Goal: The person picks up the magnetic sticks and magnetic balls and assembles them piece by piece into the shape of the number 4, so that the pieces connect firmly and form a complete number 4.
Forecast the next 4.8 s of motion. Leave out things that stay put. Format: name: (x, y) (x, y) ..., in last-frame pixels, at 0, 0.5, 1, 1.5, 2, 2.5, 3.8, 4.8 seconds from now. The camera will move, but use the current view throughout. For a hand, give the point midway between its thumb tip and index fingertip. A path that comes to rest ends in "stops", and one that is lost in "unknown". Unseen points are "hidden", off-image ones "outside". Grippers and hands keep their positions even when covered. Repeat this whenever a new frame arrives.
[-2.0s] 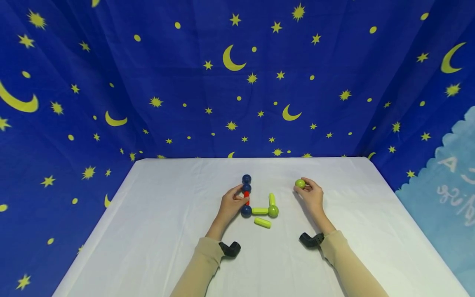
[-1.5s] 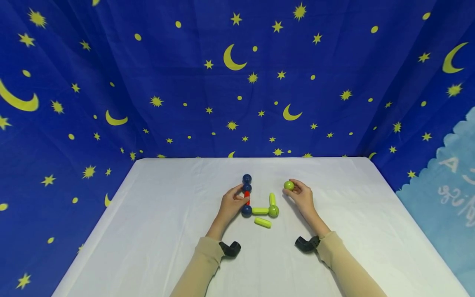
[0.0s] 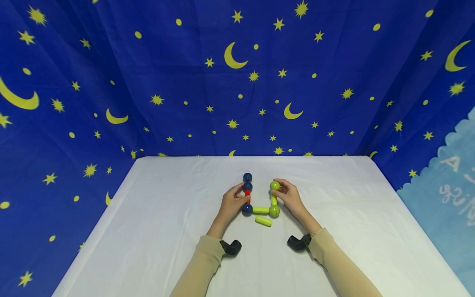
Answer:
right hand: (271, 185) (271, 185) (271, 185) (269, 185) (272, 183) (276, 184) (261, 217) (255, 228)

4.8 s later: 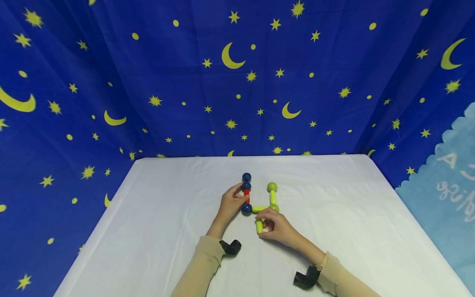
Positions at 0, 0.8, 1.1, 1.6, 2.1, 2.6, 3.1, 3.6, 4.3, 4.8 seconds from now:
lime green magnetic stick: (259, 225) (270, 225) (273, 223) stops
right hand: (255, 228) (267, 229) (270, 228) (273, 225) (273, 221) (273, 207) (261, 190) (253, 177) (243, 169) (242, 174)

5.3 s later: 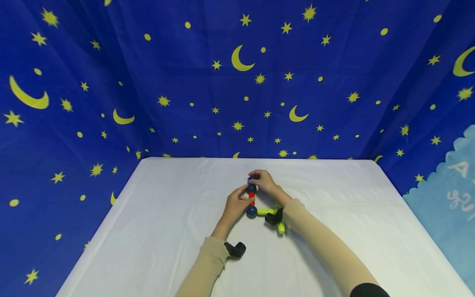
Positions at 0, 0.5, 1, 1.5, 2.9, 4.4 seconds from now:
dark blue magnetic ball: (252, 181) (255, 178) (260, 180) (264, 192) (281, 226) (282, 241)
right hand: (248, 178) (251, 175) (256, 178) (259, 190) (275, 224) (277, 242)

